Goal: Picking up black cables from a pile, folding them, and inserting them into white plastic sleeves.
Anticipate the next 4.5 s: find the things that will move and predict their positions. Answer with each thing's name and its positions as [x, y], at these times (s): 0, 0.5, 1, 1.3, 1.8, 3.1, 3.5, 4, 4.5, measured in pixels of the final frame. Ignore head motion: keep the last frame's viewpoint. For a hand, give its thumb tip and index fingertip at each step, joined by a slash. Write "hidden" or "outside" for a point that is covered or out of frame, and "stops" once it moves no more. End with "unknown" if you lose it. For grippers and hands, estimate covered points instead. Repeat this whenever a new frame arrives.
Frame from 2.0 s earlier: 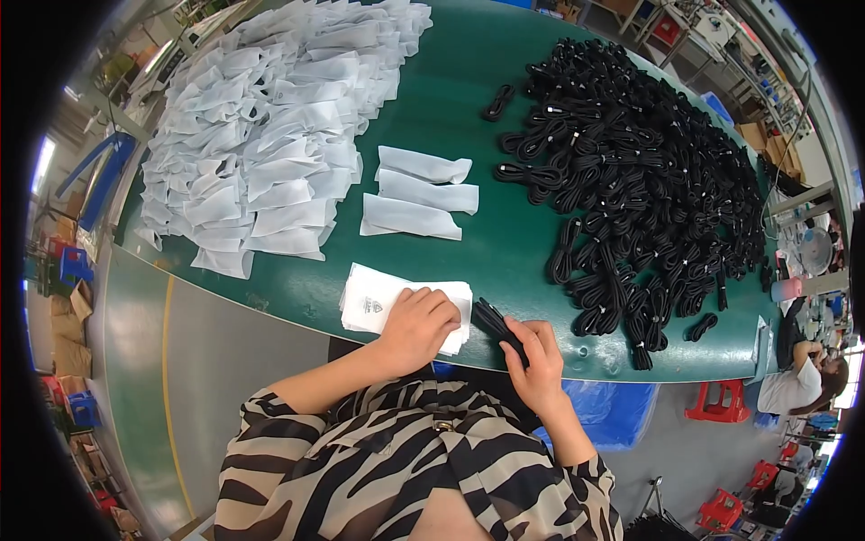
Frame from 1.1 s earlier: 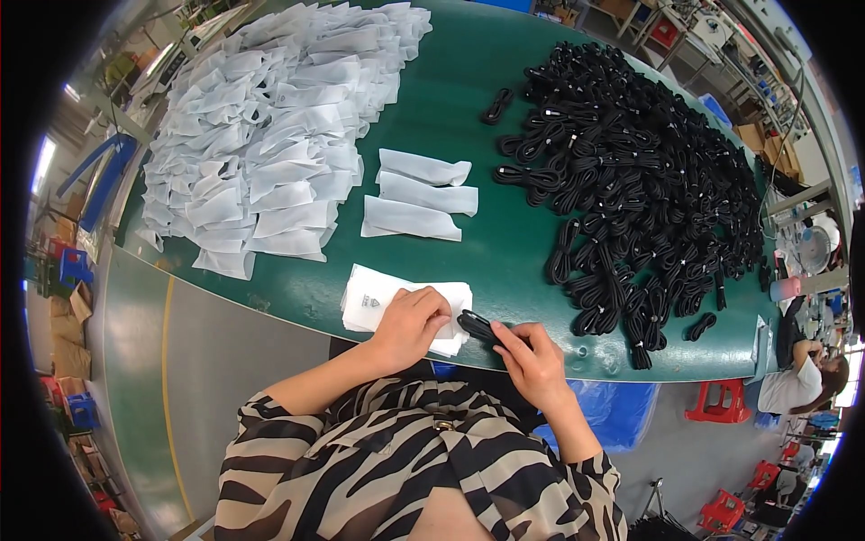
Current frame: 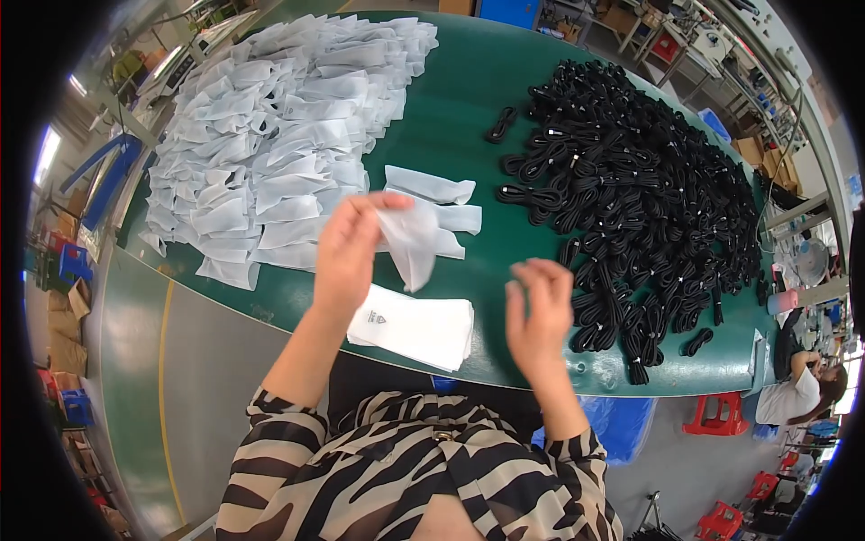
coiled black cable: [568, 254] [556, 264] [492, 336] [484, 349] [492, 351] hidden hidden hidden hidden
coiled black cable: [530, 197] [530, 197] [530, 197] [530, 197] [530, 197] [511, 333] [491, 351] [492, 361] [488, 335]
white plastic sleeve: [409, 241] [398, 219] stops
white plastic sleeve: [412, 326] [412, 326] [401, 318] [402, 318] [413, 321] [410, 201] stops
white plastic sleeve: hidden hidden hidden hidden hidden [399, 317] [402, 318] [426, 301] [443, 325]
left hand: [385, 215]/[394, 218] [451, 309]/[451, 293] [445, 343]/[443, 336] [447, 339]/[443, 332] [454, 347]/[453, 341] [451, 351]/[449, 342] [450, 343]/[448, 338] [457, 355]/[458, 350] [454, 313]/[447, 308]
right hand: [512, 289]/[520, 273] [559, 268]/[566, 257] [508, 352]/[506, 330] [504, 363]/[497, 345] [485, 351]/[483, 337] [512, 340]/[519, 324] [503, 366]/[502, 343] [485, 369]/[485, 347] [476, 350]/[490, 324]

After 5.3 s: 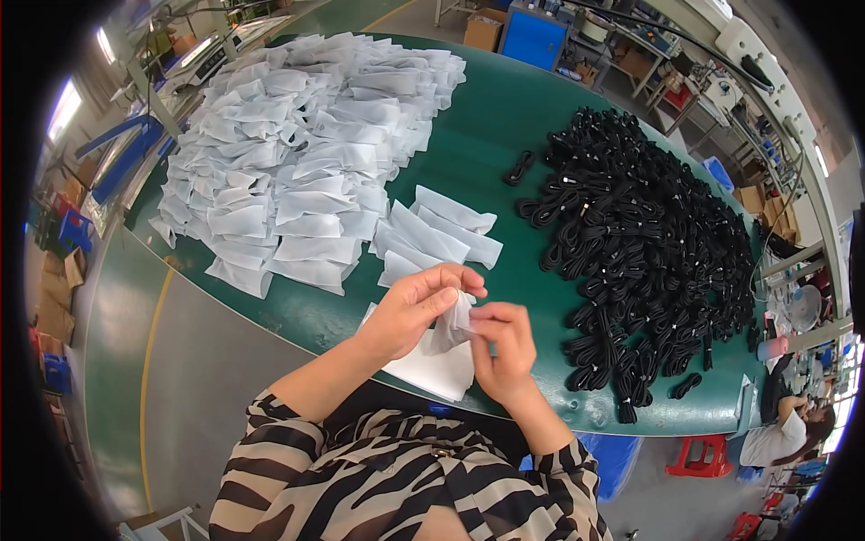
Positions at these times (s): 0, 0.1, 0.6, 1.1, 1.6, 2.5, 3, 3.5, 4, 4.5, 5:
coiled black cable: [519, 168] [519, 168] [519, 168] [519, 168] [519, 168] [519, 168] [525, 176] [526, 218] [507, 372] [486, 378] [485, 376]
white plastic sleeve: [453, 321] [463, 303] [433, 264] hidden hidden hidden hidden hidden hidden hidden hidden
bunch of filled white sleeves: [441, 238] [441, 238] [439, 243] [447, 252] [442, 251] [410, 99] [373, 105] hidden hidden hidden hidden
left hand: [456, 293]/[462, 297] [455, 307]/[460, 302] [406, 308]/[433, 271] [412, 309]/[450, 231] [413, 290]/[456, 212] [387, 104]/[400, 68] [361, 128]/[380, 85] [450, 354]/[457, 335] [461, 379]/[460, 369] [454, 366]/[454, 359] [452, 365]/[452, 361]
right hand: [468, 327]/[474, 321] [478, 310]/[486, 306] [452, 257]/[452, 245] [499, 250]/[503, 238] [470, 228]/[472, 209] [499, 187]/[504, 170] [502, 198]/[511, 186] [518, 233]/[528, 218] [509, 384]/[516, 359] [500, 396]/[499, 371] [498, 396]/[497, 369]

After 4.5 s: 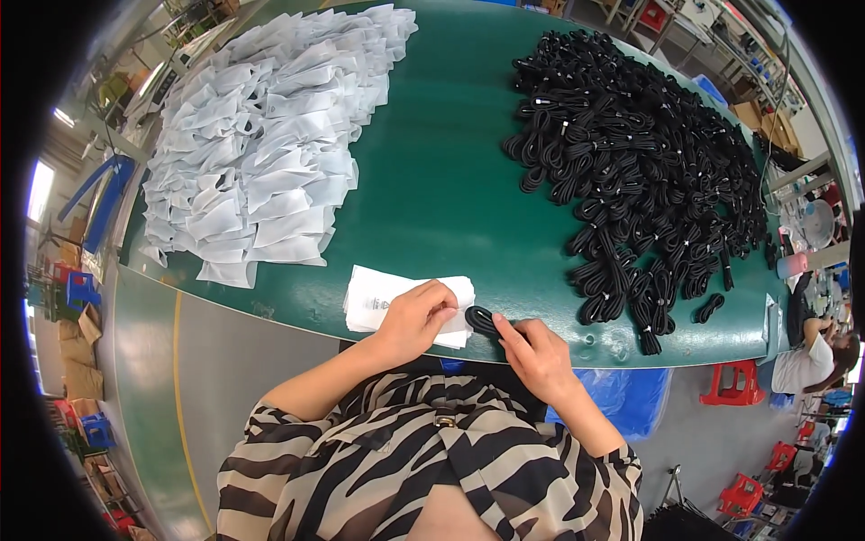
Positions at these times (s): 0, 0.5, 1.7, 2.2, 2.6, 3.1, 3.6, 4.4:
coiled black cable: [488, 325] [487, 323] [409, 260] hidden hidden hidden hidden hidden
coiled black cable: hidden hidden hidden hidden hidden [562, 276] [517, 333] [474, 274]
white plastic sleeve: [400, 302] [401, 302] [418, 246] [423, 179] stops
white plastic sleeve: hidden hidden hidden hidden hidden [428, 299] [435, 295] [447, 280]
stack of empty white sleeves: [408, 307] [408, 307] [408, 307] [415, 309] [443, 305] stops
left hand: [452, 317]/[451, 309] [451, 316]/[449, 312] [405, 209]/[414, 218] [422, 310]/[436, 248] [425, 335]/[439, 278] [483, 317]/[481, 308] [481, 321]/[482, 315] [458, 276]/[452, 276]
right hand: [508, 342]/[500, 314] [507, 342]/[498, 313] [478, 283]/[496, 251] [441, 316]/[457, 283] [539, 271]/[557, 251] [569, 295]/[576, 276] [519, 341]/[517, 323] [478, 304]/[487, 279]

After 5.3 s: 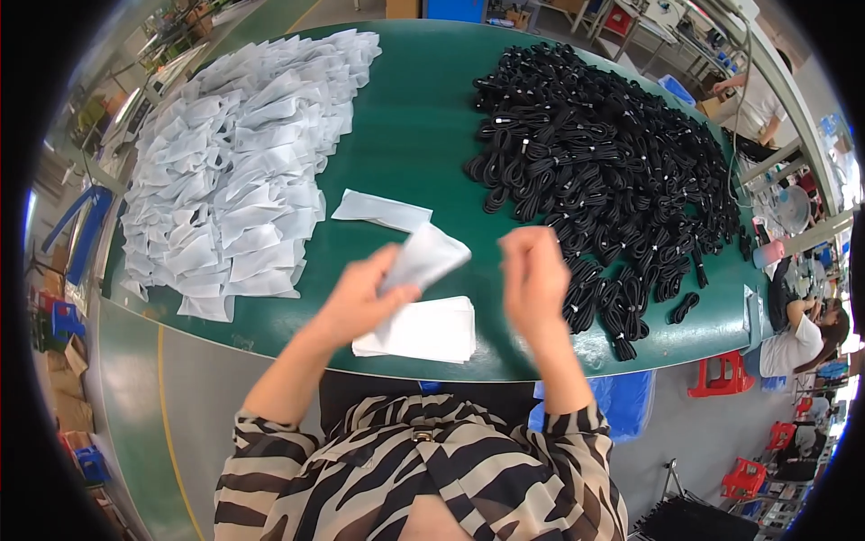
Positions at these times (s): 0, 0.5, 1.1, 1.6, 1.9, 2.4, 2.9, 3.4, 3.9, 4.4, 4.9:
coiled black cable: hidden hidden [513, 292] [480, 348] [475, 350] hidden hidden hidden hidden hidden hidden
coiled black cable: hidden hidden hidden [565, 277] [565, 277] [565, 277] [545, 269] [502, 326] [486, 364] hidden hidden
coiled black cable: hidden hidden hidden hidden hidden hidden hidden [555, 282] [555, 282] [556, 268] [524, 304]
white plastic sleeve: [422, 265] [390, 248] stops
white plastic sleeve: hidden [409, 315] [409, 315] [403, 322] [403, 320] [352, 221] [366, 224] stops
white plastic sleeve: hidden hidden hidden hidden hidden [408, 323] [408, 323] [403, 323] [413, 315] [357, 244] [368, 207]
left hand: [414, 293]/[417, 261] [455, 338]/[457, 318] [455, 332]/[452, 330] [447, 329]/[446, 324] [452, 339]/[454, 335] [342, 209]/[345, 208] [461, 350]/[459, 340] [449, 331]/[447, 328] [458, 354]/[457, 350] [340, 229]/[339, 229] [459, 345]/[461, 329]
right hand: [505, 245]/[510, 241] [554, 248]/[559, 244] [526, 307]/[532, 290] [506, 356]/[501, 342] [486, 345]/[482, 340] [537, 286]/[552, 266] [546, 299]/[556, 287] [530, 347]/[525, 330] [488, 360]/[485, 345] [535, 291]/[555, 267] [521, 313]/[528, 287]

